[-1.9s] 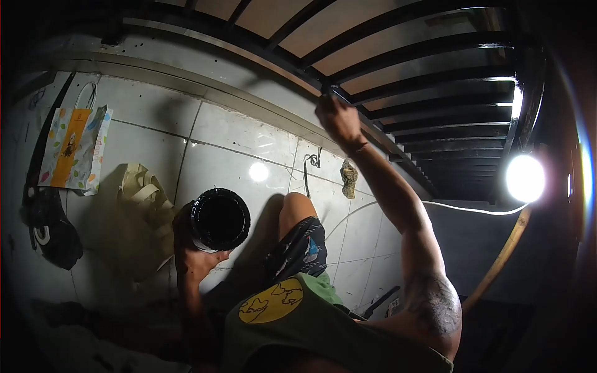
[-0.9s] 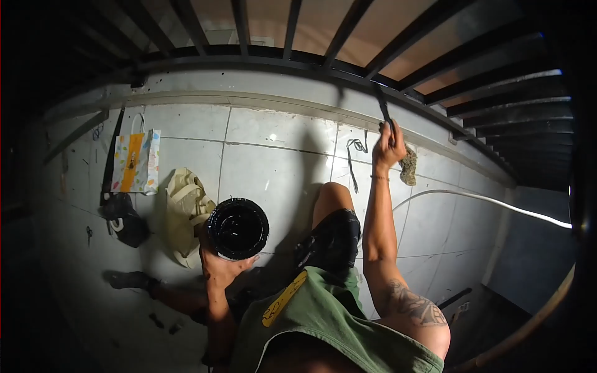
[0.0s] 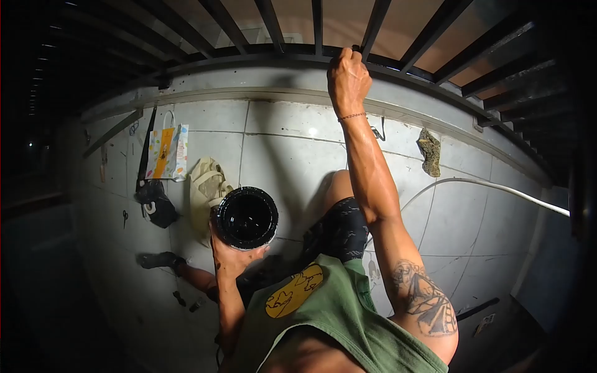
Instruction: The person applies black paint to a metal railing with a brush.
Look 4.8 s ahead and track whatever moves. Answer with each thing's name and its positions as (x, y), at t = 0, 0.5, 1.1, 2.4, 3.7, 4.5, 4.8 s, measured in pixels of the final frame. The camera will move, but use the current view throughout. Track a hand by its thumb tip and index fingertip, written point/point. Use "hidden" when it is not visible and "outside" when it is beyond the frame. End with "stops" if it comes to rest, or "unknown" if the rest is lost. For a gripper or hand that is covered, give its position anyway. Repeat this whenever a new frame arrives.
open can of black paint: (245, 219) (250, 215) (243, 218) (241, 215) (244, 209) (254, 203) (254, 203)
paintbrush with orange handle: (354, 50) (338, 59) (327, 59) (294, 49) (361, 98) (364, 100) (441, 124)
left hand: (268, 246)/(230, 210) (271, 243)/(231, 207) (266, 245)/(226, 209) (263, 243)/(223, 208) (265, 236)/(227, 201) (272, 231)/(234, 195) (272, 232)/(234, 195)
right hand: (340, 62)/(343, 61) (347, 62)/(350, 70) (324, 68)/(332, 72) (300, 53)/(303, 59) (354, 107)/(362, 100) (367, 112)/(374, 105) (428, 122)/(434, 121)

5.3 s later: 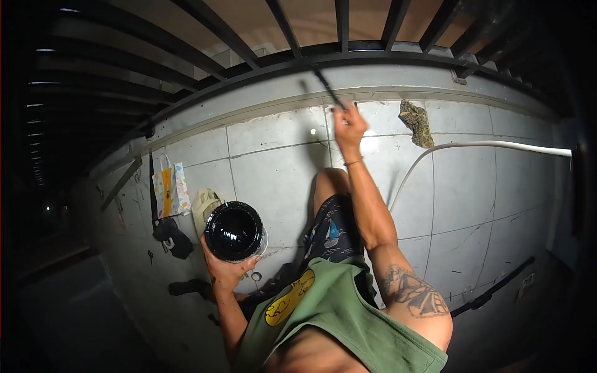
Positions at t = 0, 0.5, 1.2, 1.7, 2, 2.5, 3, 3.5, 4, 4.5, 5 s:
open can of black paint: (235, 232) (235, 234) (235, 232) (238, 231) (239, 227) (242, 227) (244, 226) (244, 226) (244, 225) (256, 213) (273, 208)
paintbrush with orange handle: (333, 95) (379, 46) (382, 49) (374, 46) (375, 48) (379, 52) (385, 45) (387, 49) (374, 51) (390, 87) (417, 84)
left hand: (258, 257)/(215, 227) (259, 259)/(218, 230) (258, 255)/(217, 228) (260, 255)/(220, 226) (262, 253)/(221, 223) (264, 252)/(223, 222) (266, 252)/(224, 220) (266, 252)/(224, 220) (266, 251)/(224, 218) (275, 241)/(237, 208) (290, 234)/(254, 200)
right hand: (337, 106)/(342, 97) (389, 41)/(394, 48) (376, 49)/(382, 47) (377, 63)/(376, 53) (377, 67)/(376, 53) (393, 50)/(388, 55) (390, 40)/(395, 46) (382, 48)/(388, 45) (368, 66)/(372, 60) (390, 95)/(396, 89) (422, 93)/(427, 82)

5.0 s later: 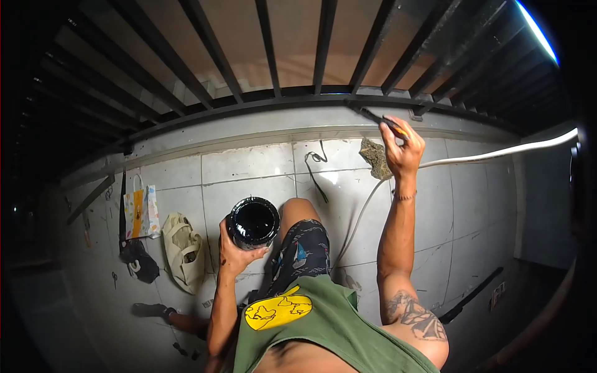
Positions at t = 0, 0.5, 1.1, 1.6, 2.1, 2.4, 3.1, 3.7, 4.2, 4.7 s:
open can of black paint: (253, 224) (246, 235) (240, 234) (238, 234) (230, 243) (230, 246) (220, 251) (128, 308) (93, 278) (39, 299)
paintbrush with orange handle: (377, 119) (302, 88) (295, 86) (322, 100) (286, 126) (363, 125) (362, 127) (231, 231) (115, 250) hidden
left hand: (267, 248)/(236, 216) (260, 257)/(229, 228) (255, 255)/(225, 228) (255, 257)/(222, 228) (248, 264)/(214, 239) (247, 268)/(212, 240) (238, 272)/(203, 246) (145, 314)/(124, 307) (103, 290)/(91, 279) (55, 323)/(31, 290)
right hand: (380, 126)/(385, 118) (313, 84)/(314, 88) (300, 81)/(303, 82) (321, 100)/(327, 98) (291, 129)/(295, 123) (355, 127)/(362, 125) (350, 134)/(356, 128) (245, 231)/(243, 223) (120, 250)/(122, 239) unknown

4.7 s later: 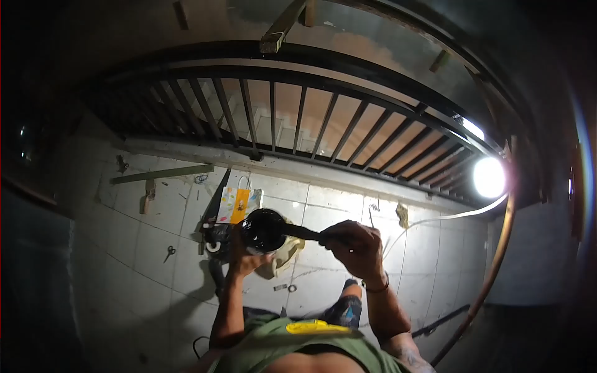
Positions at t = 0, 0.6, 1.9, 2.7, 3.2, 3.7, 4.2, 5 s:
open can of black paint: (263, 232) (280, 233) (223, 189) (249, 187) (251, 183) (263, 186) (238, 144) (278, 102)
paintbrush with orange handle: (312, 235) (286, 244) (218, 180) (280, 204) (284, 197) (301, 178) (284, 136) (341, 57)
left hand: (274, 254)/(248, 223) (277, 264)/(269, 209) (235, 231)/(200, 167) (245, 249)/(236, 157) (247, 243)/(236, 151) (262, 228)/(239, 159) (244, 181)/(221, 132) (291, 123)/(261, 98)
right hand: (328, 240)/(328, 232) (281, 251)/(285, 240) (248, 187)/(254, 159) (289, 240)/(276, 223) (293, 226)/(283, 212) (293, 185)/(310, 166) (305, 126)/(323, 120) (356, 54)/(363, 54)

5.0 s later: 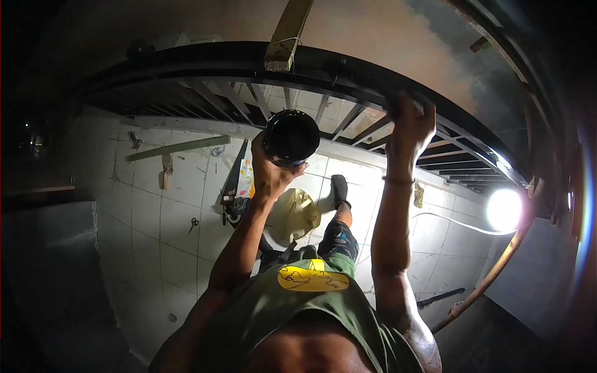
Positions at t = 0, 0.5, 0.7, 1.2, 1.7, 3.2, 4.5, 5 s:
open can of black paint: (291, 138) (276, 173) (270, 178) (249, 187) (242, 190) (248, 199) (261, 198) (263, 200)
paintbrush with orange handle: (375, 91) (447, 104) (476, 124) (390, 71) (393, 84) (384, 93) (357, 51) (470, 117)
left hand: (305, 165)/(270, 132) (286, 198)/(257, 166) (280, 205)/(251, 170) (261, 213)/(237, 180) (253, 218)/(227, 182) (261, 225)/(236, 189) (274, 227)/(247, 189) (273, 231)/(245, 190)
right hand: (396, 93)/(405, 90) (450, 95)/(464, 97) (479, 111)/(489, 103) (403, 67)/(412, 67) (403, 80)/(417, 75) (398, 76)/(410, 78) (378, 43)/(392, 42) (476, 109)/(489, 110)

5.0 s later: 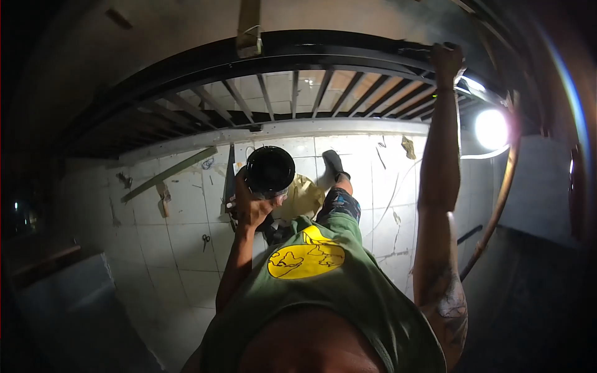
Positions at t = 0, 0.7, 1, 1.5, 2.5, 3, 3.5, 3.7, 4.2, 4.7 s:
open can of black paint: (269, 173) (342, 139) (358, 127) (353, 132) (348, 136) (356, 121) (363, 123) (360, 121) hidden hidden
paintbrush with orange handle: (426, 50) (381, 43) (480, 85) (413, 70) (410, 40) (395, 41) (483, 87) (484, 89) (485, 91) (482, 71)
left hand: (287, 199)/(250, 168) (366, 163)/(324, 134) (381, 151)/(339, 121) (358, 143)/(336, 131) (370, 160)/(328, 132) (382, 147)/(337, 115) stops
right hand: (430, 42)/(441, 39) (387, 53)/(391, 47) (481, 93)/(484, 91) (423, 88)/(425, 81) (419, 38)/(420, 36) (401, 52)/(401, 41) (476, 83)/(481, 78) (482, 88)/(484, 83) (490, 95)/(491, 92) (487, 71)/(487, 67)

